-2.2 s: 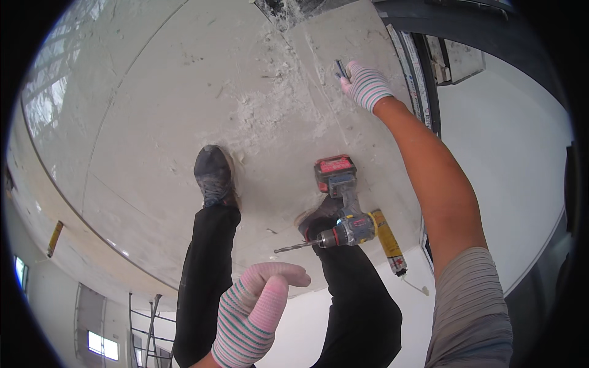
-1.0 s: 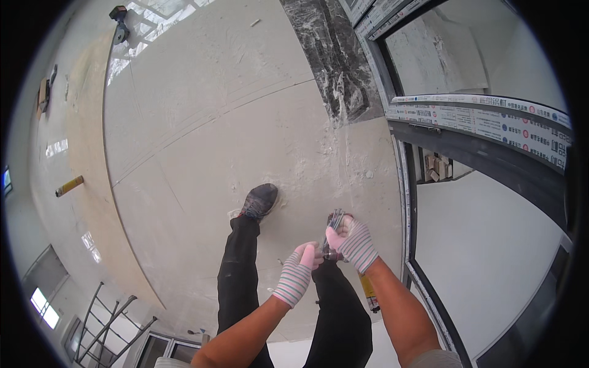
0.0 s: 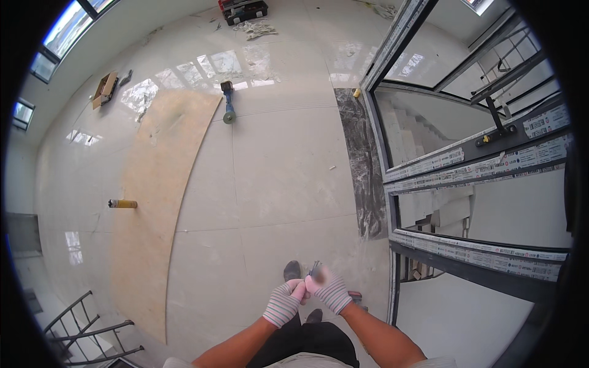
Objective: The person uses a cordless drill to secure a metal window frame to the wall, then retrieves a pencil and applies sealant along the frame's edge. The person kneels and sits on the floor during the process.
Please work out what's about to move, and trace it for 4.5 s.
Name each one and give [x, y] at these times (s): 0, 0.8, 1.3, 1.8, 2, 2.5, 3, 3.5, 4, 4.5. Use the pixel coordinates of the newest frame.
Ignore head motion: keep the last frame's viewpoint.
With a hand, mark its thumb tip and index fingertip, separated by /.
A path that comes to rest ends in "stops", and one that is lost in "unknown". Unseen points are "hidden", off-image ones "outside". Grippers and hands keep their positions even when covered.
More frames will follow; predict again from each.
bunch of blue screws: [316, 270] [295, 137] [266, 51] outside outside outside outside outside outside outside
left hand: [304, 284]/[310, 288] [279, 146]/[285, 150] [257, 57]/[262, 62] outside/[258, 3] outside outside outside outside outside outside
right hand: [307, 277]/[311, 276] [289, 147]/[295, 148] [264, 51]/[274, 57] outside outside outside outside outside outside outside

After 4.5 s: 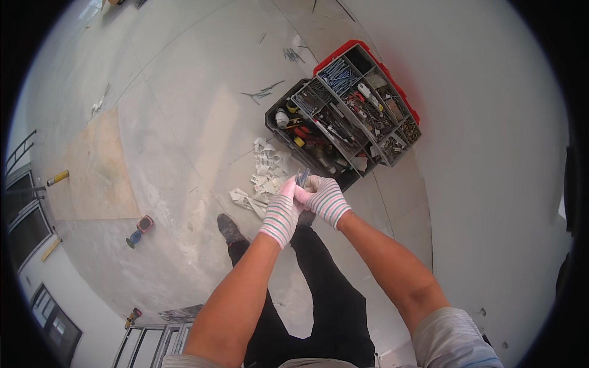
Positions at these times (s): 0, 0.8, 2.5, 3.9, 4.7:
bunch of blue screws: [303, 178] [350, 92] hidden hidden hidden
pile of white tape strips: [265, 179] [265, 179] [265, 179] [269, 179] [275, 187]
left hand: [295, 176]/[306, 176] [277, 196]/[286, 197] [277, 274]/[285, 274] [246, 251]/[258, 250] [244, 251]/[255, 250]
right hand: [293, 190]/[299, 193] [343, 94]/[346, 100] [274, 218]/[279, 217] [244, 203]/[240, 193] [267, 178]/[271, 172]

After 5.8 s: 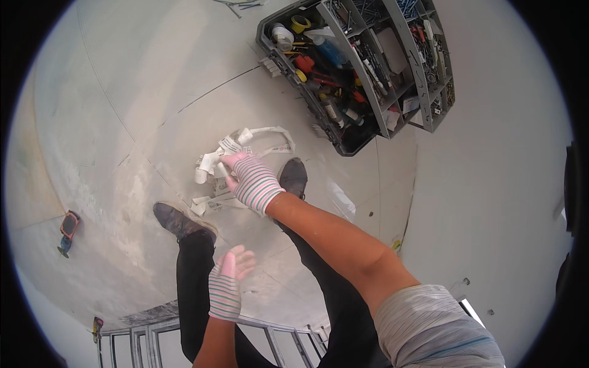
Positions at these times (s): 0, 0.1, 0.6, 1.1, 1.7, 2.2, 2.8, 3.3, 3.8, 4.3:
pile of white tape strips: [225, 167] [228, 164] [226, 154] stops
yellow plastic wall anchor: hidden hidden hidden hidden [338, 95] [343, 93] [346, 103] [350, 103] [337, 112] [338, 122]
left hand: [227, 253]/[241, 249] [228, 252]/[240, 248] [229, 250]/[240, 247] [232, 248]/[242, 245] [233, 250]/[243, 248] [236, 248]/[244, 246] [234, 249]/[244, 247] [235, 248]/[245, 246] [235, 244]/[244, 241] [301, 137]/[299, 140]
right hand: [232, 179]/[227, 162] [234, 181]/[230, 158] [324, 105]/[326, 97] [351, 110]/[355, 104] [337, 102]/[344, 102] [339, 100]/[344, 102] [356, 96]/[356, 101] [363, 101]/[358, 103] [353, 110]/[346, 110] [352, 115]/[344, 115]

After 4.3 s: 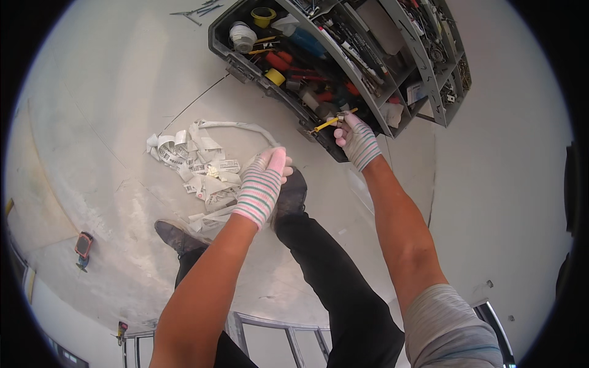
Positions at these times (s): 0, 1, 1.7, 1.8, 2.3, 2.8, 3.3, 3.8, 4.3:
yellow plastic wall anchor: [331, 121] [293, 128] [314, 116] [314, 108] [238, 113] [175, 153] [182, 154] stops
yellow plastic wall anchor: [260, 52] [260, 52] [260, 52] [260, 52] [260, 47] [260, 42] [294, 59] [276, 41] [289, 51]
yellow plastic wall anchor: [265, 40] [265, 40] [265, 40] [265, 40] [265, 40] [265, 40] [265, 40] [265, 40] [279, 49]
left hand: [280, 149]/[283, 150] [279, 146]/[285, 151] [310, 138]/[315, 146] [312, 129]/[317, 137] [232, 140]/[241, 143] [175, 184]/[187, 185] [179, 182]/[194, 185] [181, 180]/[194, 182] [181, 179]/[195, 180]
right hand: [347, 111]/[338, 113] [346, 114]/[355, 109] [311, 112]/[307, 121] [313, 103]/[308, 115] [264, 53]/[261, 48] [263, 54]/[266, 51] [315, 46]/[305, 53] [271, 41]/[274, 36] [265, 46]/[267, 43]

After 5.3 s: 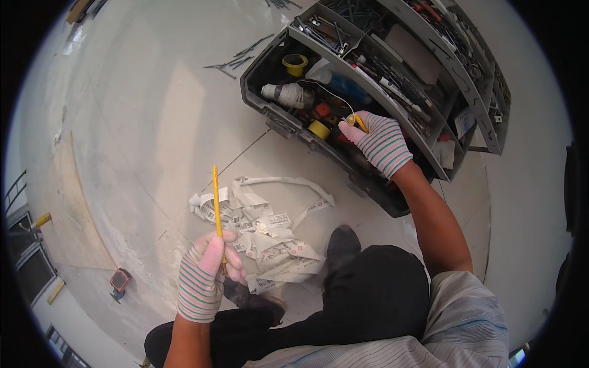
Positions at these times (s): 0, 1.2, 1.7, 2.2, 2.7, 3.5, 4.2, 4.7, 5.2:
yellow plastic wall anchor: [217, 204] [229, 200] [232, 201] [233, 199] [233, 199] [220, 210] [181, 229] [195, 245] [178, 231]
yellow plastic wall anchor: [360, 122] [370, 176] [373, 162] [368, 154] [364, 149] [392, 122] [180, 229] [169, 251] [164, 241]
yellow plastic wall anchor: [351, 120] [362, 134] [363, 135] [356, 135] [340, 133] [339, 144] stops
left hand: [215, 238]/[232, 238] [225, 233]/[241, 235] [227, 235]/[244, 236] [229, 234]/[245, 236] [229, 233]/[245, 234] [205, 248]/[224, 234] [188, 269]/[206, 259] [202, 268]/[221, 264] [191, 266]/[204, 264]
right hand: [342, 124]/[351, 125] [361, 144]/[366, 170] [361, 150]/[373, 159] [359, 155]/[370, 155] [356, 150]/[365, 150] [372, 118]/[377, 138] [180, 132]/[178, 194] [148, 205]/[161, 221] [155, 194]/[161, 197]

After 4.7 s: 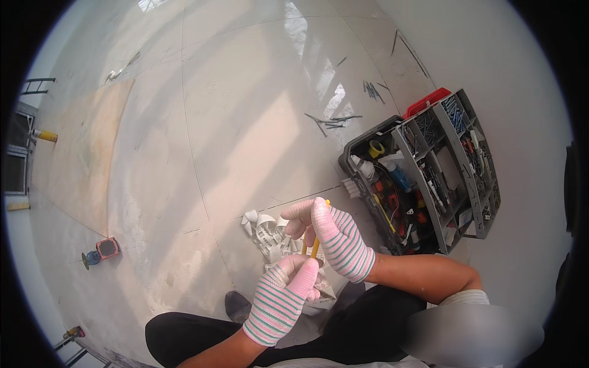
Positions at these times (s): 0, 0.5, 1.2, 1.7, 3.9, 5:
yellow plastic wall anchor: [305, 245] [301, 229] [275, 232] [193, 309] hidden hidden
yellow plastic wall anchor: [318, 237] [315, 230] [294, 224] [199, 300] hidden hidden
left hand: [310, 263]/[317, 265] [306, 258]/[309, 261] [293, 264]/[305, 271] [207, 328]/[221, 338] unknown
right hand: [320, 198]/[285, 216] [320, 194]/[289, 198] [309, 218]/[308, 212] [289, 324]/[297, 318] unknown

